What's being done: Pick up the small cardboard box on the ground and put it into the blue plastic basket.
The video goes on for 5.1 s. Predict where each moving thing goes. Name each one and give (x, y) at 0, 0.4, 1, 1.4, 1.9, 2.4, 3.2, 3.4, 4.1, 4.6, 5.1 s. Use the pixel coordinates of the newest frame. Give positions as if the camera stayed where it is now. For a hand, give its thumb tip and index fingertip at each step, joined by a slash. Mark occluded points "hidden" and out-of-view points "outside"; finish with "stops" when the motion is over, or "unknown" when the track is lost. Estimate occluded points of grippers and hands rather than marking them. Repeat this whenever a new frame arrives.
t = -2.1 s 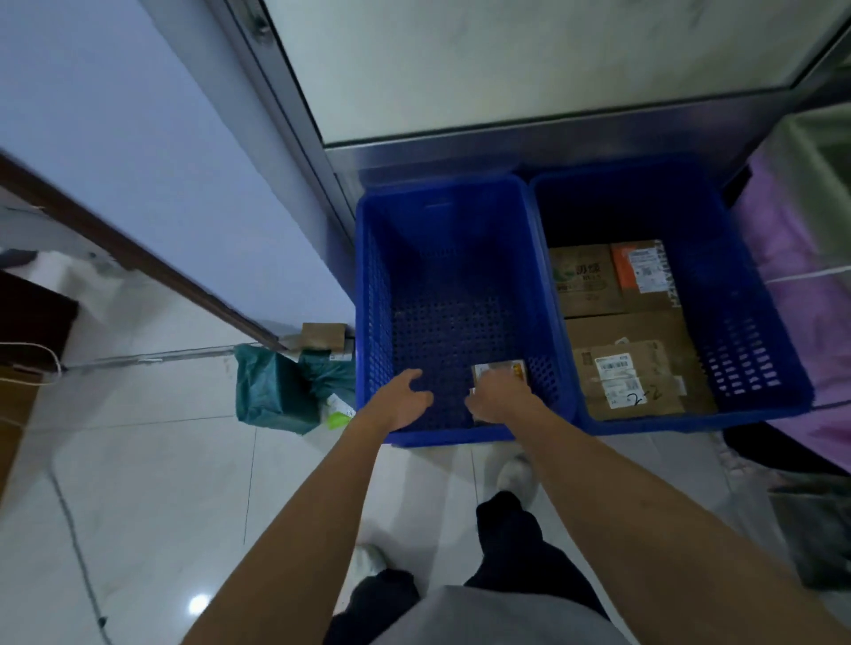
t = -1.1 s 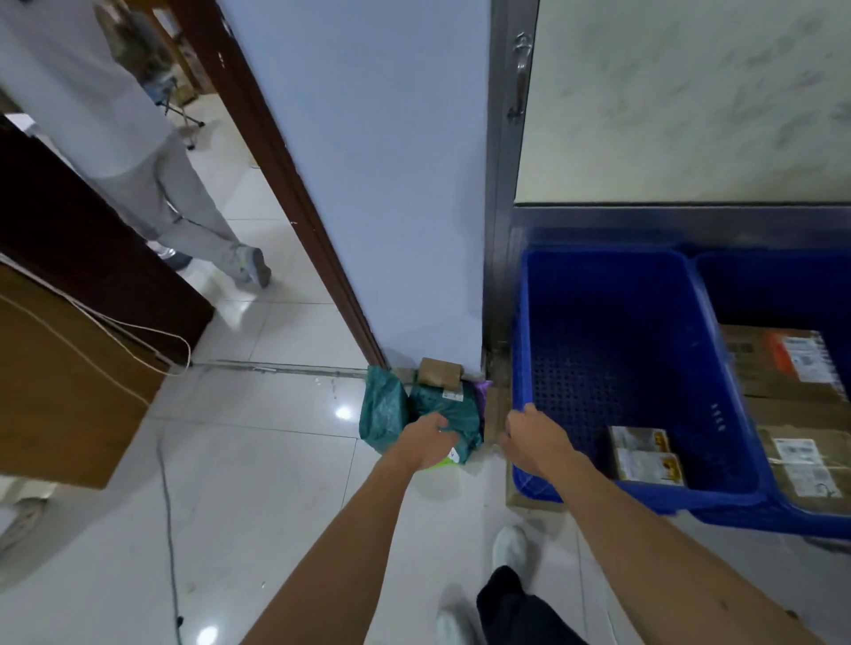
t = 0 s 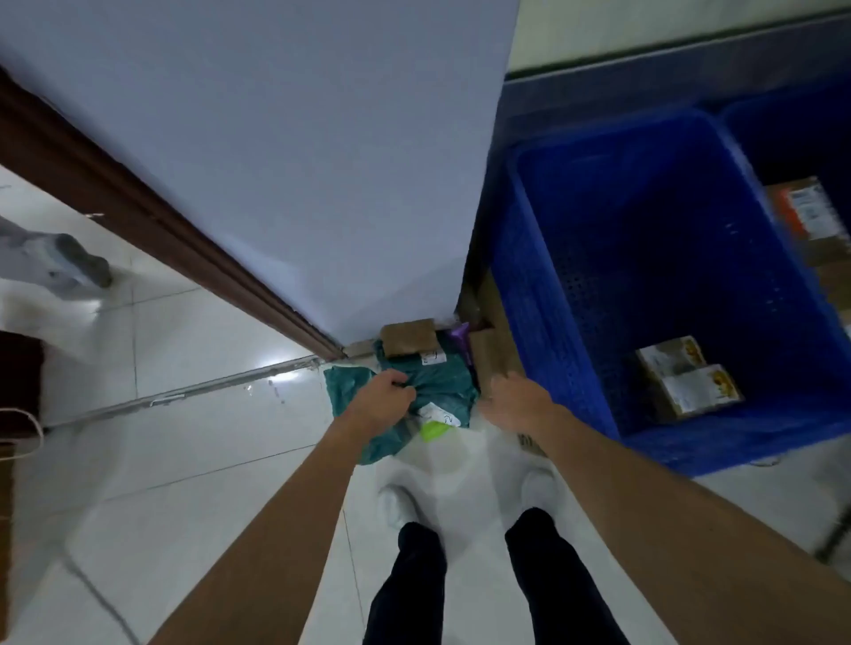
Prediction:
small brown cardboard box: (410, 338) (410, 338) (410, 337) (414, 340) (443, 346) (510, 343) (748, 443) (817, 444) outside outside (790, 345)
left hand: (411, 391)/(407, 380) (396, 371)/(395, 363) (404, 350)/(398, 349) (403, 355)/(401, 351) (432, 359)/(432, 359) (481, 357)/(469, 358) (690, 462)/(688, 464) (758, 432)/(719, 443) outside outside (730, 355)/(744, 356)
right hand: (485, 398)/(496, 391) (451, 384)/(461, 389) (432, 346)/(440, 339) (427, 339)/(430, 344) (475, 342)/(473, 343) (566, 354)/(565, 352) outside/(850, 453) outside outside outside outside

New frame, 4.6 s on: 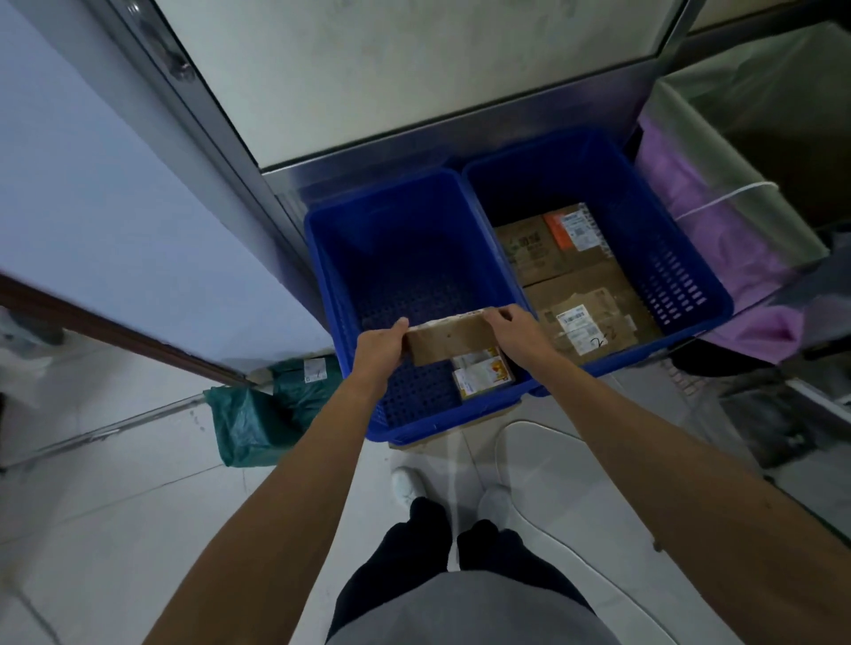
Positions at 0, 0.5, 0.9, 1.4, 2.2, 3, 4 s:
small brown cardboard box: (451, 336) (436, 329) (452, 328) (459, 341) (474, 351) stops
left hand: (404, 318)/(400, 341) (400, 340)/(404, 339) (427, 332)/(426, 338) (443, 355)/(446, 352) (459, 367)/(462, 364) (450, 348)/(440, 342) (301, 369)/(310, 380)
right hand: (488, 307)/(492, 315) (465, 307)/(473, 310) (480, 322)/(477, 294) (473, 340)/(474, 319) (480, 354)/(481, 327) (472, 343)/(479, 322) (377, 354)/(390, 351)

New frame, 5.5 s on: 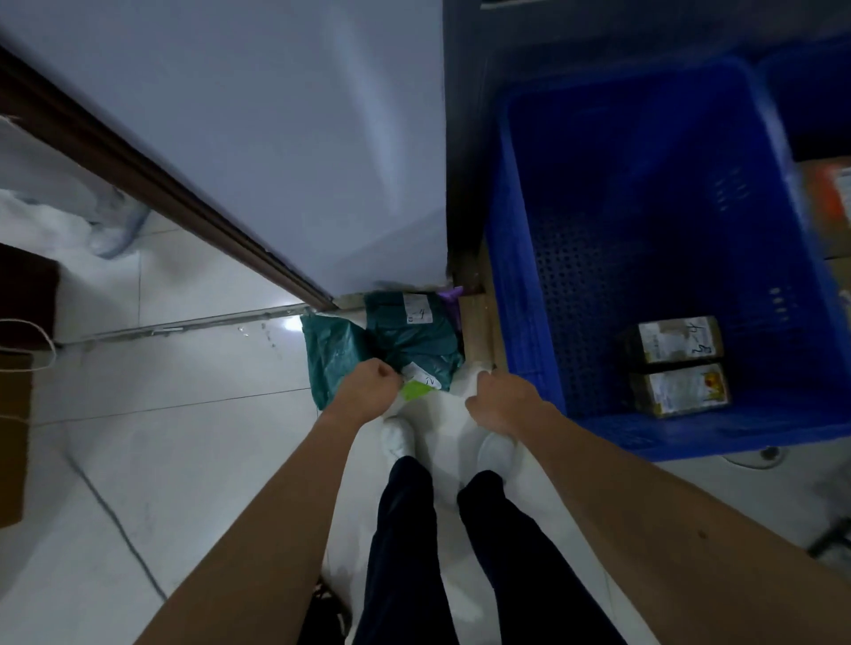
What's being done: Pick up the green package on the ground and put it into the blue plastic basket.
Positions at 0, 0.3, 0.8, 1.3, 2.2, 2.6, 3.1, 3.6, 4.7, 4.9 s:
green package marked -4: (410, 323) (410, 323) (405, 316) (402, 319) (396, 320) (395, 329) (543, 352) (810, 406) (770, 301) (801, 282)
left hand: (395, 377)/(395, 385) (397, 352)/(391, 350) (392, 328)/(376, 321) (388, 319)/(384, 323) (373, 303)/(349, 320) (337, 305)/(308, 318) (490, 348)/(439, 345) (736, 433)/(722, 449) (691, 325)/(707, 313) (722, 283)/(738, 284)
right hand: (472, 394)/(484, 387) (444, 365)/(453, 366) (429, 326)/(447, 315) (430, 314)/(437, 321) (437, 309)/(445, 319) (475, 307)/(490, 321) (660, 346)/(668, 357) outside outside/(830, 306) outside/(841, 281)

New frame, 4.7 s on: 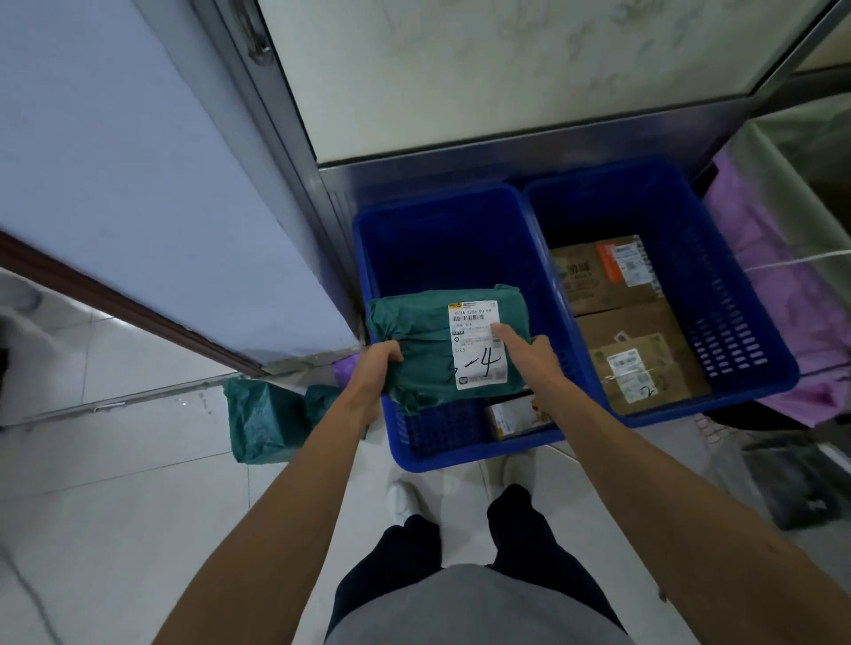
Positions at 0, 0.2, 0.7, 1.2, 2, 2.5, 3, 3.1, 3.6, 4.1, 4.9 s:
green package marked -4: (449, 343) (466, 331) (493, 313) (480, 310) (435, 319) (452, 312) (465, 330) (465, 336) (455, 384) (449, 403) (448, 408)
left hand: (401, 360)/(409, 352) (410, 335)/(417, 335) (440, 325)/(442, 347) (445, 299)/(456, 322) (411, 302)/(408, 329) (425, 310)/(422, 318) (420, 334)/(417, 339) (420, 343)/(421, 344) (428, 392)/(418, 401) (441, 417)/(399, 417) (442, 424)/(414, 409)
right hand: (491, 321)/(520, 344) (501, 302)/(531, 328) (521, 288)/(533, 309) (511, 296)/(508, 306) (492, 313)/(492, 344) (491, 304)/(479, 322) (500, 329)/(496, 337) (500, 336)/(497, 344) (483, 383)/(484, 388) (472, 404)/(472, 405) (470, 408)/(484, 427)

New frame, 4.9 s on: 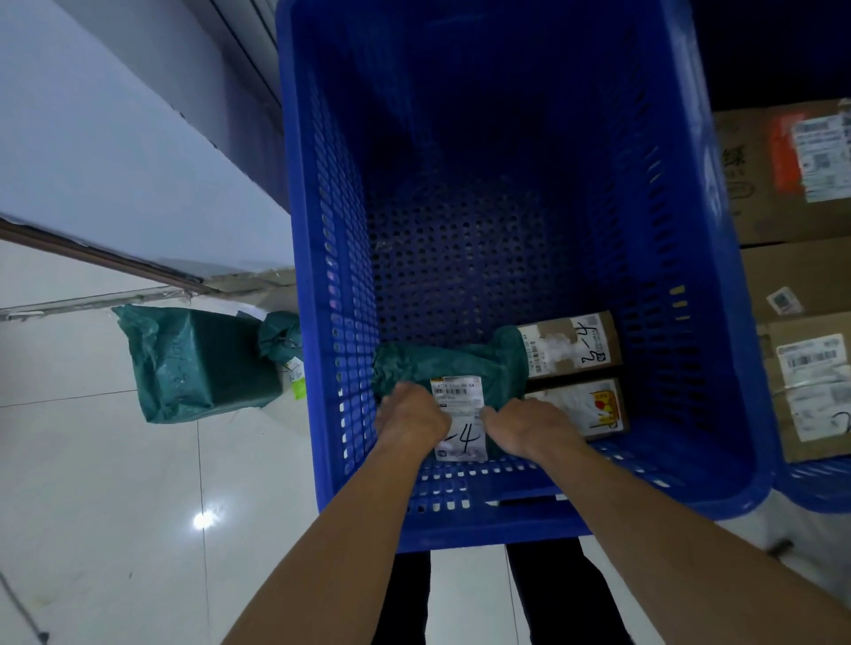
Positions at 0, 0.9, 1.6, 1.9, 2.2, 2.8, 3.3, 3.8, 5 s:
green package marked -4: (449, 392) (452, 397) (452, 393) (452, 391) (440, 421) stops
left hand: (436, 417)/(393, 383) (520, 359)/(499, 366) (503, 361)/(494, 356) (490, 341)/(471, 366) (471, 335)/(451, 370) (416, 441)/(376, 461) (199, 605)/(186, 595) outside (101, 413)/(108, 419)
right hand: (486, 401)/(506, 431) (523, 365)/(514, 317) (519, 347)/(530, 324) (523, 350)/(534, 322) (522, 360)/(529, 331) (496, 504)/(548, 448) outside/(431, 595) outside (194, 455)/(227, 446)

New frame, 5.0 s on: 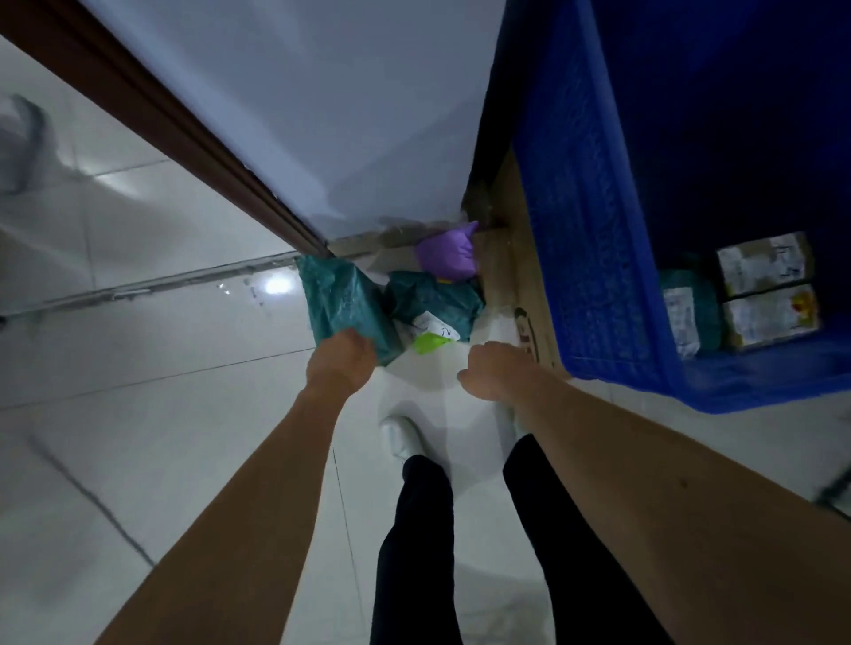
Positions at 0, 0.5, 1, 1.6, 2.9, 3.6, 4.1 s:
large green package: (346, 306) (346, 306) (346, 314) (371, 306) (749, 304) hidden hidden
left hand: (364, 340)/(357, 350) (338, 347)/(315, 347) (331, 349)/(318, 357) (346, 323)/(351, 331) unknown
right hand: (465, 369)/(476, 364) (390, 356)/(402, 351) (377, 347)/(385, 348) (404, 340)/(405, 343) outside unknown

